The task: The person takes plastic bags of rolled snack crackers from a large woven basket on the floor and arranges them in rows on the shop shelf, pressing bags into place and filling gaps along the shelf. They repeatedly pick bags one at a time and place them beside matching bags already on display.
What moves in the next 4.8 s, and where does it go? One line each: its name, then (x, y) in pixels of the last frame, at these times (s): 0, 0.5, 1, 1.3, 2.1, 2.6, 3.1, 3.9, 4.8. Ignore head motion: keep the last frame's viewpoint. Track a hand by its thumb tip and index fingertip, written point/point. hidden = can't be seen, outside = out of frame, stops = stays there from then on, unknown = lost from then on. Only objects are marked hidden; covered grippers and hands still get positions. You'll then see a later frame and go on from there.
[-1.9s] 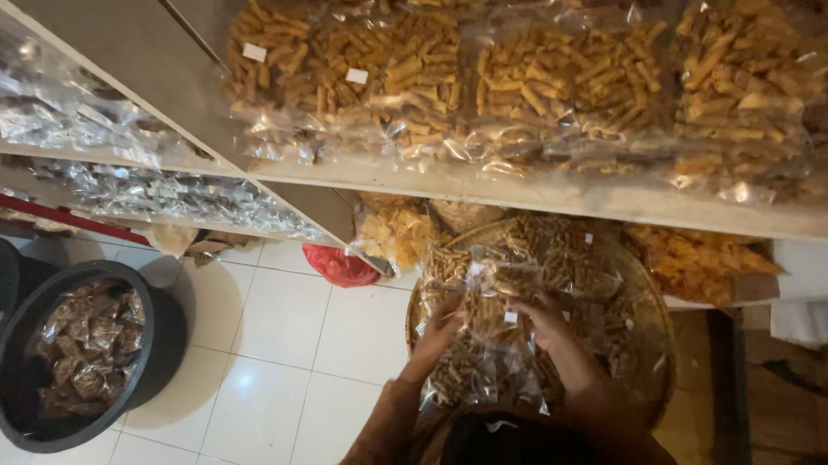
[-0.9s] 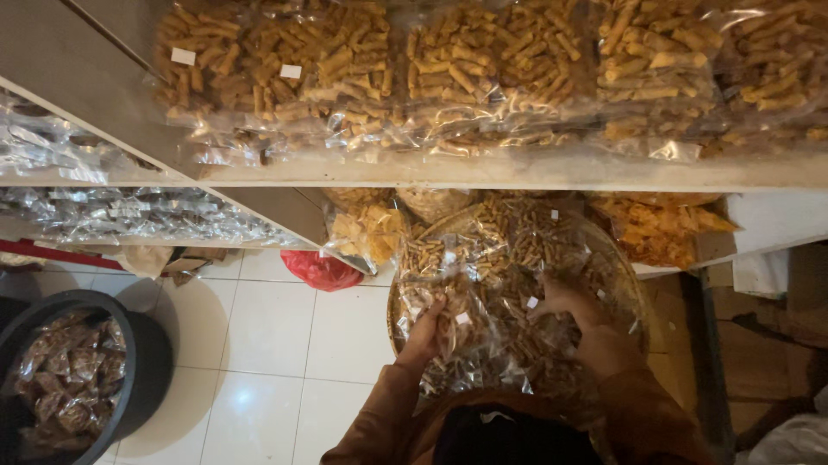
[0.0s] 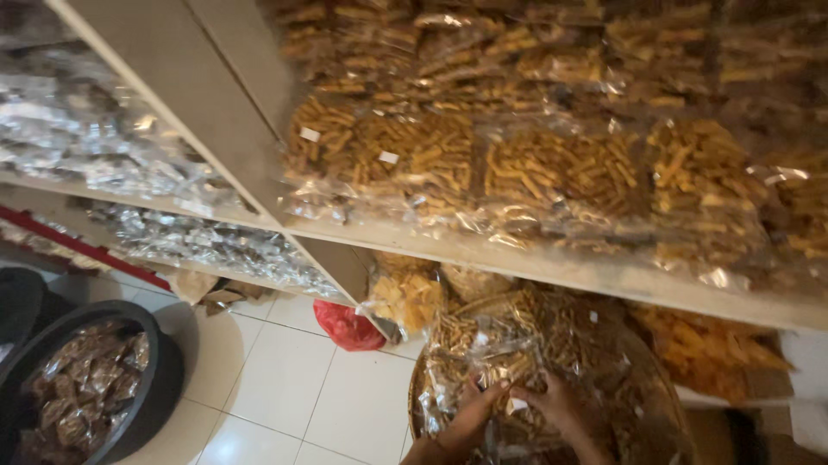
clear bag of rolled crackers: (517, 394) (463, 335) (375, 133) (382, 139) (445, 154) (436, 156) stops
clear bag of rolled crackers: hidden hidden hidden hidden hidden hidden (479, 383) (461, 380) (414, 380)
left hand: (502, 379)/(499, 368) (436, 323)/(434, 301) (373, 167)/(350, 127) (380, 153)/(364, 127) (478, 208)/(449, 138) (427, 259)/(406, 195) (477, 394)/(455, 370) (460, 386)/(458, 380) (415, 392)/(412, 375)
right hand: (507, 389)/(527, 372) (468, 343)/(490, 286) (377, 120)/(419, 76) (431, 155)/(430, 131) (530, 370)/(530, 364) (575, 371)/(580, 366) (477, 394)/(494, 353) (467, 423)/(461, 397) (464, 364)/(470, 344)

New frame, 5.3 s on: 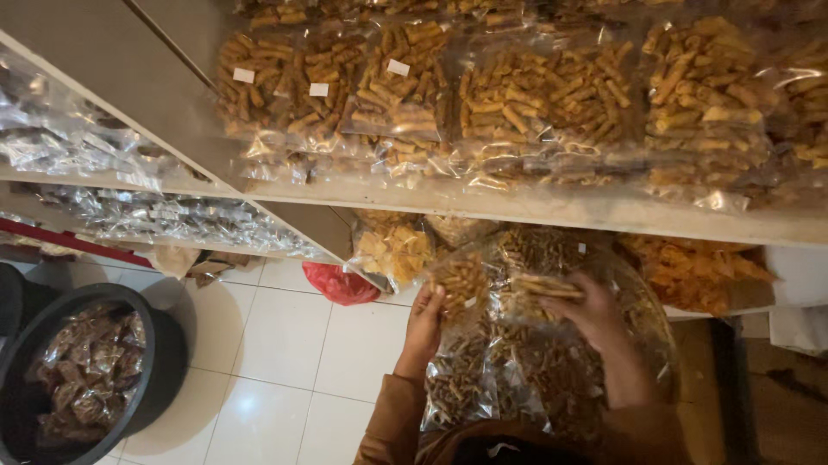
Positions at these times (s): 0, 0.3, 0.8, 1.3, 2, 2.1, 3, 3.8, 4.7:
clear bag of rolled crackers: (457, 291) (458, 295) (471, 310) (467, 302) (478, 315) (494, 318) (597, 99) (572, 86) (597, 89)
clear bag of rolled crackers: (541, 294) (554, 327) (513, 324) (551, 254) (494, 91) stops
left hand: (442, 288)/(445, 279) (427, 289)/(443, 277) (485, 299)/(475, 284) (471, 306)/(458, 286) (488, 327)/(477, 301) (500, 345)/(477, 297) (504, 381)/(495, 340) (638, 117)/(601, 18) (527, 350)/(522, 332)
right hand: (553, 299)/(551, 276) (564, 315)/(572, 293) (517, 320)/(536, 286) (560, 276)/(587, 210) (492, 340)/(471, 286) (507, 343)/(503, 307) (595, 240)/(617, 205) (521, 348)/(524, 338) (525, 379)/(532, 347)

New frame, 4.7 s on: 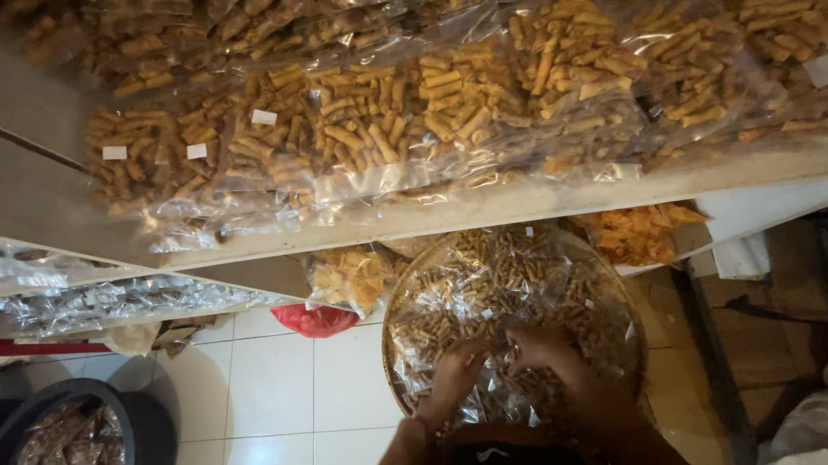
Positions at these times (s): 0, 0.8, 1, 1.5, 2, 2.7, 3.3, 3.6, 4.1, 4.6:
clear bag of rolled crackers: (492, 349) (480, 309) (473, 307) (477, 308) (461, 333) (485, 330) (457, 300) (468, 297) (507, 202) (706, 123)
clear bag of rolled crackers: hidden hidden hidden hidden (484, 281) (515, 267) (534, 318) (641, 240) outside outside
left hand: (491, 347)/(483, 329) (481, 311)/(472, 291) (468, 307)/(462, 301) (426, 322)/(441, 298) (445, 324)/(456, 322) (472, 319)/(484, 315) (427, 290)/(448, 270) (459, 305)/(462, 284) (497, 228)/(491, 180) (651, 163)/(612, 75)
right hand: (503, 372)/(502, 338) (486, 326)/(485, 299) (484, 317)/(479, 298) (495, 317)/(480, 299) (467, 274)/(476, 260) (530, 270)/(543, 253) (584, 308)/(589, 278) (672, 267)/(712, 240) (670, 65)/(677, 22) (682, 216)/(709, 179)

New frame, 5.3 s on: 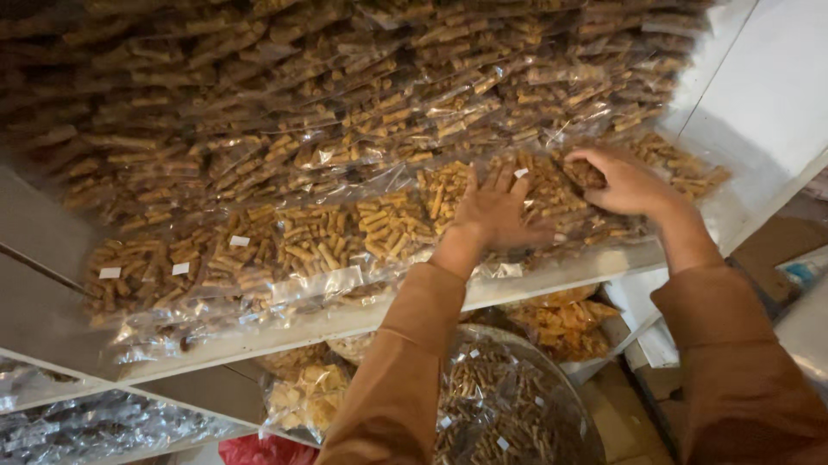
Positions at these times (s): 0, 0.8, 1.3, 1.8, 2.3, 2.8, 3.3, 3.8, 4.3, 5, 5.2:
clear bag of rolled crackers: hidden hidden hidden (498, 454) (496, 435) (437, 407) (435, 398) (432, 398) (421, 406) (433, 408) (440, 397)
left hand: (553, 235)/(524, 174) (575, 215)/(534, 159) (505, 350)/(497, 319) outside/(465, 459) (440, 413)/(486, 406) (374, 403)/(437, 370) (396, 402)/(445, 368) (375, 408)/(425, 378) (380, 421)/(419, 405) (440, 417)/(438, 404) (458, 426)/(450, 401)
right hand: (586, 195)/(570, 159) (545, 138)/(546, 131) (648, 321)/(645, 322) (511, 443)/(512, 374) (517, 419)/(511, 397) (419, 393)/(423, 336) (410, 406)/(411, 359) (459, 413)/(452, 379) (473, 404)/(465, 385) (445, 420)/(452, 398) (440, 396)/(451, 374)

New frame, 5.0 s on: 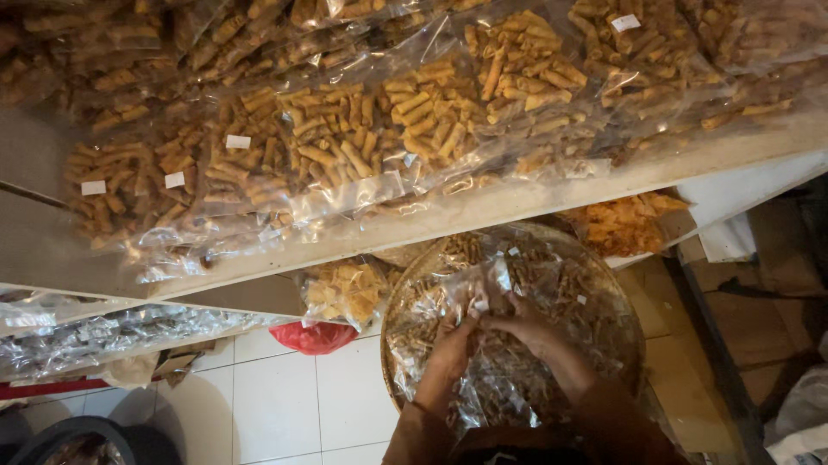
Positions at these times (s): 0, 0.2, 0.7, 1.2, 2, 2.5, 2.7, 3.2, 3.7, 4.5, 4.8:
clear bag of rolled crackers: (468, 304) (477, 294) (441, 307) (446, 316) (464, 306) hidden hidden hidden hidden hidden hidden
clear bag of rolled crackers: hidden hidden (528, 319) (520, 312) (482, 296) (555, 310) (691, 249) outside outside hidden hidden
clear bag of rolled crackers: hidden hidden hidden hidden hidden hidden hidden hidden hidden (484, 315) (507, 298)
left hand: (476, 312)/(473, 299) (496, 322)/(486, 297) (464, 323)/(462, 313) (460, 324)/(460, 322) (473, 323)/(476, 313) (514, 344)/(528, 307) (527, 338)/(536, 308) (492, 322)/(494, 312) (486, 326)/(487, 318) (495, 330)/(476, 307) (503, 326)/(503, 300)
right hand: (482, 317)/(488, 294) (477, 294)/(487, 272) (537, 327)/(512, 300) (518, 330)/(512, 293) (486, 330)/(505, 286) (593, 340)/(596, 284) (763, 299)/(777, 235) outside (594, 263)/(602, 249) (484, 306)/(484, 276) (511, 310)/(510, 276)

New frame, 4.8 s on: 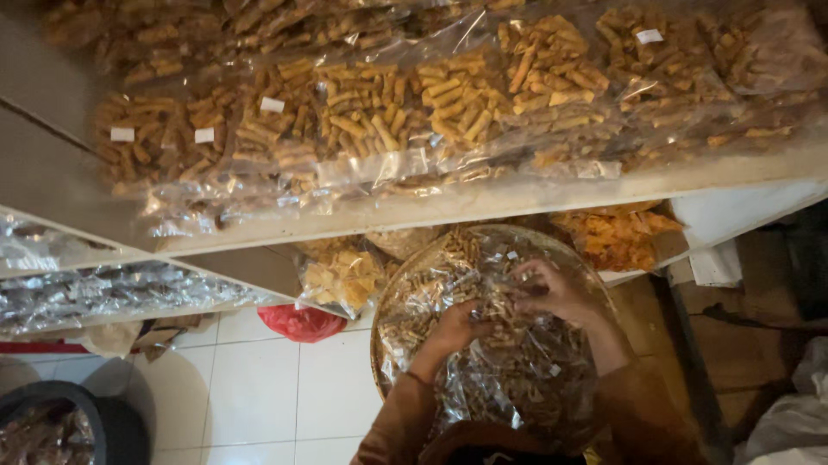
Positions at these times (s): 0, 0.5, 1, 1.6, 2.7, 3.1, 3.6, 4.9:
clear bag of rolled crackers: (505, 300) (484, 302) (428, 311) (407, 351) (448, 330) (460, 339) (470, 311) (410, 338)
clear bag of rolled crackers: hidden hidden hidden hidden (517, 321) (493, 337) (488, 298) (417, 331)
left hand: (497, 326)/(500, 302) (425, 282)/(421, 273) (414, 306)/(418, 299) (401, 350)/(404, 343) (454, 326)/(462, 320) (464, 339)/(469, 333) (440, 293)/(464, 291) (391, 327)/(408, 318)
right hand: (508, 311)/(509, 278) (505, 295)/(512, 276) (449, 329)/(444, 320) (436, 237)/(447, 219) (527, 322)/(524, 293) (510, 355)/(497, 326) (509, 311)/(515, 288) (459, 314)/(465, 300)

